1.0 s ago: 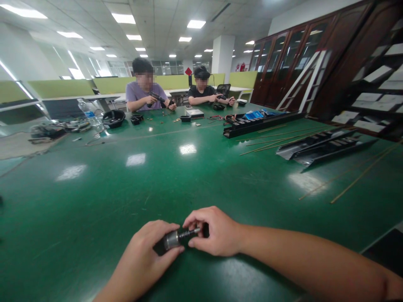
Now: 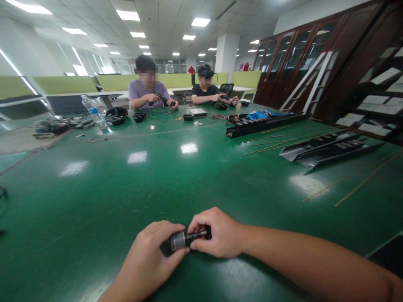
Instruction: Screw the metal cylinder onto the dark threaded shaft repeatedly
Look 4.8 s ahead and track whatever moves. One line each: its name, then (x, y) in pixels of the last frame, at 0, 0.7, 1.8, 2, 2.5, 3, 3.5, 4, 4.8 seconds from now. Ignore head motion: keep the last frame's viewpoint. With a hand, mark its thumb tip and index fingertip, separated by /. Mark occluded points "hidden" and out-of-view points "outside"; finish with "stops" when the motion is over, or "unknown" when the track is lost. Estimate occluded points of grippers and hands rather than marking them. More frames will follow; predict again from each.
grey metal cylinder with shaft: (179, 241) (177, 240) (176, 239) (176, 239) (174, 239) (175, 239) (173, 238) stops
left hand: (183, 247)/(185, 234) (182, 247)/(184, 234) (181, 246)/(184, 232) (181, 246)/(183, 231) (180, 246)/(182, 232) (179, 247)/(181, 233) (179, 246)/(181, 231) (179, 244)/(180, 230) (177, 242)/(178, 228)

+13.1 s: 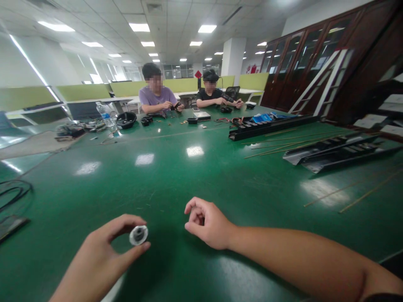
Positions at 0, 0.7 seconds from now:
grey metal cylinder with shaft: (139, 235) (169, 226)
left hand: (153, 239)/(151, 224) (173, 230)/(181, 215)
right hand: (186, 230)/(185, 216) (182, 233)/(180, 225)

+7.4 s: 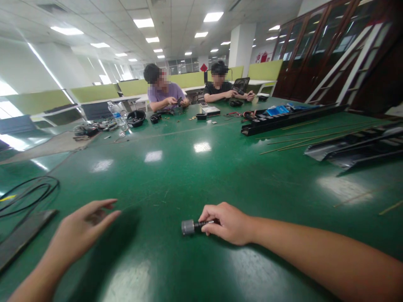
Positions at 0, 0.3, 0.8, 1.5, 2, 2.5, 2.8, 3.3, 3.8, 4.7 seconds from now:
left hand: (118, 211)/(118, 204) (194, 237)/(198, 216) (192, 229)/(193, 219) (191, 232)/(193, 220) (191, 231)/(193, 220) (191, 230)/(193, 218) (191, 231)/(192, 219) (191, 230)/(192, 219) (190, 229)/(191, 218) (188, 228)/(190, 216)
right hand: (204, 232)/(201, 227) (204, 231)/(202, 226) (202, 233)/(203, 224) (201, 231)/(204, 226) (202, 230)/(205, 225) (203, 229)/(205, 224) (203, 230)/(205, 224) (204, 229)/(206, 223) stops

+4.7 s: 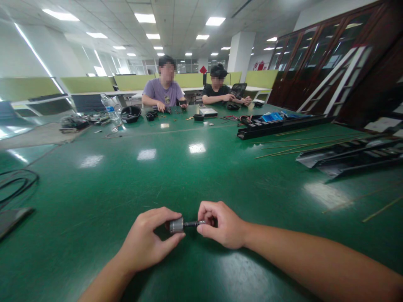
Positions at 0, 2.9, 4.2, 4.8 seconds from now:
dark threaded coil piece: (196, 223) (199, 252) hidden hidden
right hand: (198, 230)/(202, 225) (203, 269)/(193, 253) (211, 287)/(192, 275) (210, 292)/(191, 278)

